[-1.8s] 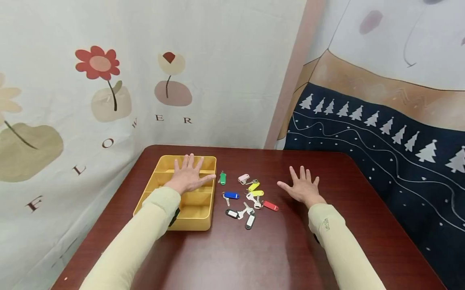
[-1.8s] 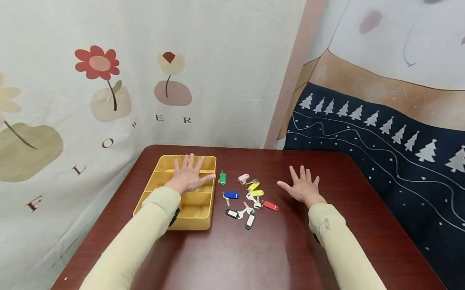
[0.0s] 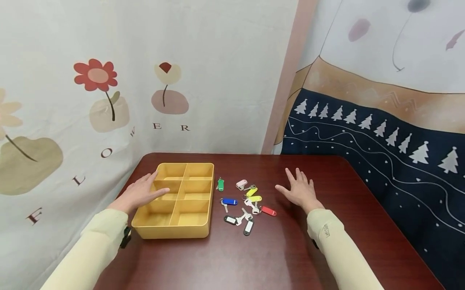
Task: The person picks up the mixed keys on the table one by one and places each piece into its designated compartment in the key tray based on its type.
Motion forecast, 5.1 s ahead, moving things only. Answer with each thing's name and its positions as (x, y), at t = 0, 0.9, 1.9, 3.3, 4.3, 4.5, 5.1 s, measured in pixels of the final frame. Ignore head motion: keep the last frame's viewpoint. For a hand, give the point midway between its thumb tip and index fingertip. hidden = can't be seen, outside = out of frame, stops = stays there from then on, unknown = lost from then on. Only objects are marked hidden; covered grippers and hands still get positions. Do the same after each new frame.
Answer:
key with red tag: (268, 211) (268, 211) (268, 211) (268, 212) (260, 191) (257, 188) (250, 182)
left hand: (156, 181) (147, 188) stops

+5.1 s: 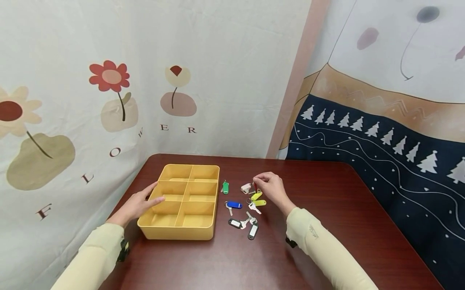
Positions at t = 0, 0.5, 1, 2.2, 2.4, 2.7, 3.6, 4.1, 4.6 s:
key with red tag: (255, 185) (243, 177) (223, 173) (186, 172) (183, 171) (184, 173) (186, 180) stops
right hand: (248, 180) (235, 171) (214, 165) (175, 163) (172, 163) (175, 160) (216, 149) (228, 155) (225, 168)

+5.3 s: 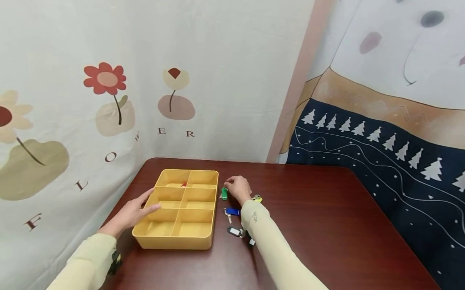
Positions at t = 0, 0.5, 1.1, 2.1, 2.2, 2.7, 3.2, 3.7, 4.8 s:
key with green tag: (225, 193) (224, 195) (224, 194) (231, 175) (230, 174) (216, 172) hidden hidden hidden
right hand: (218, 184) (217, 186) (218, 187) (223, 169) (222, 167) (208, 164) (204, 162) (227, 156) (252, 180)

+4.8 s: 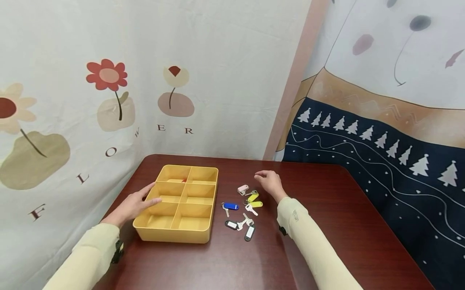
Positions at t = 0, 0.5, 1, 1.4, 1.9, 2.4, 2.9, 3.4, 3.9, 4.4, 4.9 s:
key with pink tag: (243, 188) (243, 188) (242, 190) (242, 190) (241, 190) (242, 186) (243, 182) (229, 175) (216, 175) (200, 178) (187, 182)
right hand: (249, 176) (237, 185) (231, 190) (231, 192) (232, 192) (236, 184) (236, 177) (223, 171) (208, 170) (192, 172) (179, 177)

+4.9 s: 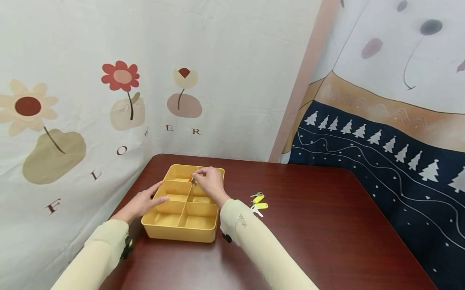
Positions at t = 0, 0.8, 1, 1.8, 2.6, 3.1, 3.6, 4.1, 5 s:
key with pink tag: (193, 180) (180, 186) (178, 199) hidden hidden hidden hidden hidden hidden
right hand: (186, 176) (172, 181) (173, 181) (211, 170) (263, 178) (262, 190) (259, 194) stops

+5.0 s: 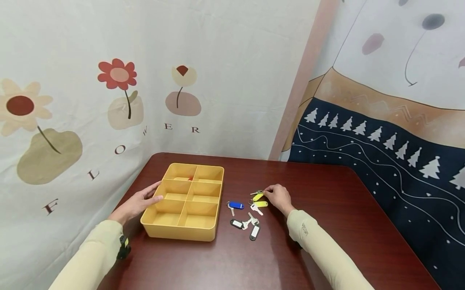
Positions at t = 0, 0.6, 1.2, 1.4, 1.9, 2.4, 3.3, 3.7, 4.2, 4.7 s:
key with yellow tag: (258, 196) (264, 187) (248, 181) (240, 179) (225, 180) (206, 185) (200, 195) (198, 199) stops
right hand: (258, 193) (257, 182) (242, 174) (234, 173) (216, 172) (197, 176) (192, 180) (198, 178) (213, 176) (233, 175)

